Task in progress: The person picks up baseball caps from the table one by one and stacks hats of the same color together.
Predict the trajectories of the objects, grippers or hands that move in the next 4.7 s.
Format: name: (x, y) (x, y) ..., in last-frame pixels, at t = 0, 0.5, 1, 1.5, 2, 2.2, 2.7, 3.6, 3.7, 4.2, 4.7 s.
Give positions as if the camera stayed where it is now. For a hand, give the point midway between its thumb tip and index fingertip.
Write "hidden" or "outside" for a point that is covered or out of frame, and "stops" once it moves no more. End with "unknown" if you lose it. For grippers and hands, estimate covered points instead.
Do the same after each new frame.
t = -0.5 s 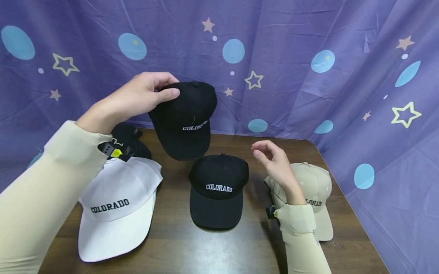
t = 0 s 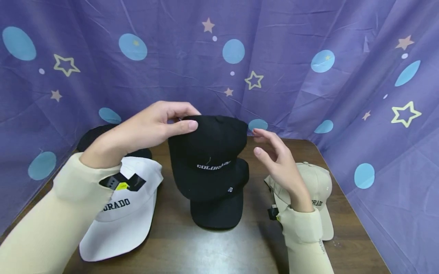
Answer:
black COLORADO baseball cap: (208, 156) (219, 187) stops
left hand: (194, 126) (204, 147) (203, 152) (203, 154) (204, 155) (204, 155) (208, 158) (202, 156) (200, 156) stops
right hand: (250, 140) (250, 157) (246, 164) (243, 167) stops

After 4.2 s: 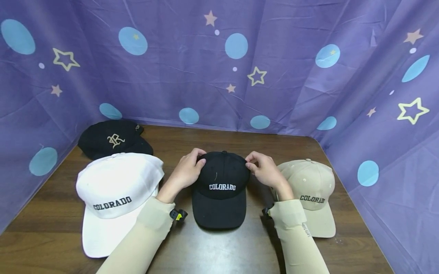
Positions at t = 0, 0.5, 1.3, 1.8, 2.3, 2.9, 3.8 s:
left hand: (200, 156) (200, 155) (200, 154) (199, 153) (202, 153) (202, 153) (168, 138)
right hand: (241, 164) (241, 163) (242, 162) (242, 161) (242, 160) (242, 160) (249, 152)

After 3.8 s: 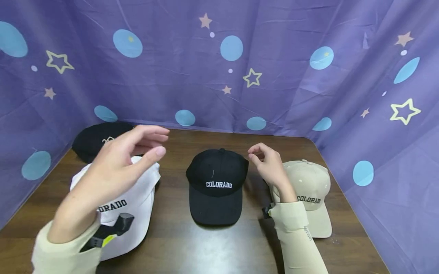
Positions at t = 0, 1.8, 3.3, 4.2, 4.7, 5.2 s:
black baseball cap with gold R: (99, 139) (111, 142) (107, 108) (194, 170) (210, 186) (212, 186)
left hand: (162, 141) (78, 136) (85, 80) (181, 143) (195, 155) (196, 158)
right hand: (245, 154) (245, 155) (243, 155) (243, 143) (240, 152) unknown

